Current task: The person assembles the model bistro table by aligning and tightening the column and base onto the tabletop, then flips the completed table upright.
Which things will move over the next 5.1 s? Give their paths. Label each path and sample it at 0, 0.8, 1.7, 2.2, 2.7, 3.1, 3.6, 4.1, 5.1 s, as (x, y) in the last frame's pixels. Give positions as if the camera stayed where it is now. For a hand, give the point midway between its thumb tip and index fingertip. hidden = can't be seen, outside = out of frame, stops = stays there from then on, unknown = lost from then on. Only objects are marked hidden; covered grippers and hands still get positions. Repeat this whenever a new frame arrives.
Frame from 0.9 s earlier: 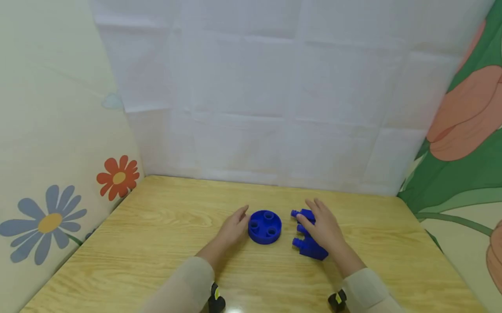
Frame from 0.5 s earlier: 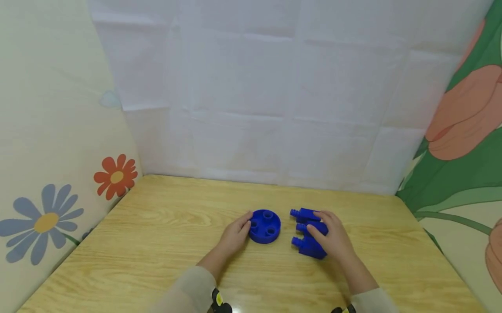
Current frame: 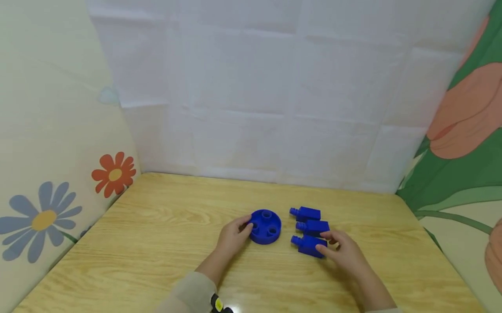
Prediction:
blue threaded table leg: (311, 246) (308, 245) (285, 218) (278, 219) (276, 218) (277, 219) (280, 219) (282, 220) (283, 224)
right hand: (301, 238) (294, 244) (265, 209) (256, 212) (254, 211) (259, 210) (265, 210) (267, 210) (275, 219)

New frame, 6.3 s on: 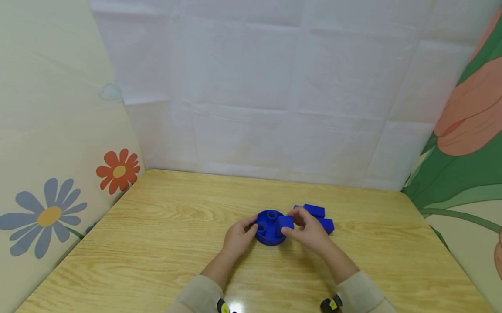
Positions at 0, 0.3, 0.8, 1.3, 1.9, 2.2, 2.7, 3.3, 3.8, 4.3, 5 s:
right hand: (268, 220) (270, 220) (260, 216) (259, 215) (266, 213) (265, 212) (262, 211) (264, 209) (269, 211) (269, 212) (277, 215)

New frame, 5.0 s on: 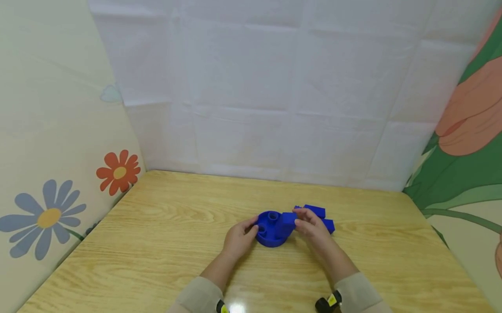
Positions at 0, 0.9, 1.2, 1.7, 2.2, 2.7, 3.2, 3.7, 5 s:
blue threaded table leg: (286, 223) (287, 225) (286, 224) (286, 225) (286, 225) (283, 224) (278, 224) (270, 225) (262, 220)
blue threaded table leg: (329, 225) (329, 225) (329, 225) (329, 225) (329, 225) (329, 225) (320, 227) (319, 227) (307, 220)
left hand: (242, 220) (242, 220) (243, 220) (242, 221) (241, 216) (270, 219) (267, 219) (253, 217) (247, 214)
right hand: (277, 215) (269, 217) (268, 217) (267, 218) (272, 217) (310, 209) (311, 217) (307, 223) (292, 212)

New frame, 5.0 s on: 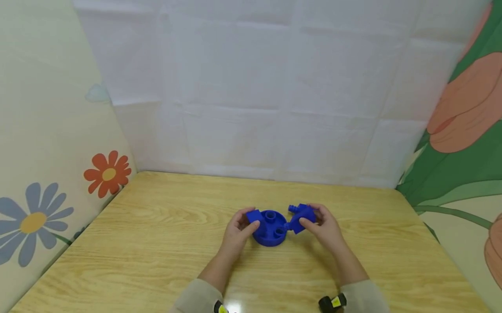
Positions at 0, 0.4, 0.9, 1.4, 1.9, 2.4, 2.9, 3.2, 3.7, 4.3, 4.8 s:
blue threaded table leg: (301, 220) (286, 218) (278, 216) (276, 218) (277, 218) (278, 219) (280, 218) (282, 219) (285, 221) (286, 225) (287, 226)
right hand: (287, 212) (267, 208) (258, 208) (256, 212) (259, 209) (264, 207) (270, 209) (269, 209) (272, 213) (278, 218) (272, 221)

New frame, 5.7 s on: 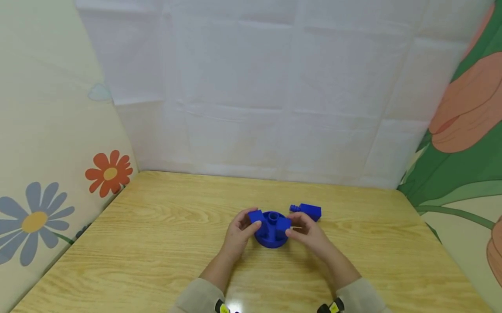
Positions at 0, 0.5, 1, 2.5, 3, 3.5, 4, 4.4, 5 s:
right hand: (270, 222) (260, 218) (264, 216) (265, 211) (271, 213) (271, 214) (276, 217) (273, 220) (269, 217)

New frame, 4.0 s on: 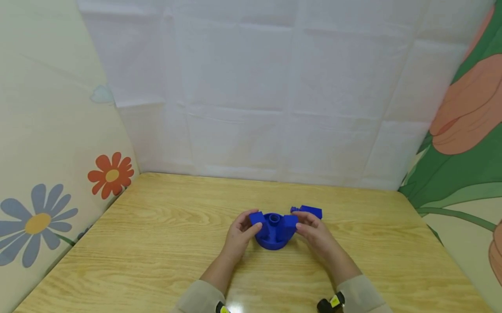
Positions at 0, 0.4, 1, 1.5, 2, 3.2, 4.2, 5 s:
blue threaded table leg: (258, 221) (258, 221) (258, 221) (258, 221) (257, 219) (255, 211) (254, 210) (273, 209)
blue threaded table leg: (287, 225) (287, 227) (287, 227) (287, 227) (284, 227) (259, 228) (271, 227) (262, 225)
left hand: (244, 216) (244, 216) (244, 216) (244, 216) (239, 211) (248, 221) (260, 221) (247, 220)
right hand: (276, 219) (273, 221) (270, 219) (269, 220) (266, 221) (302, 209) (297, 215) (300, 208)

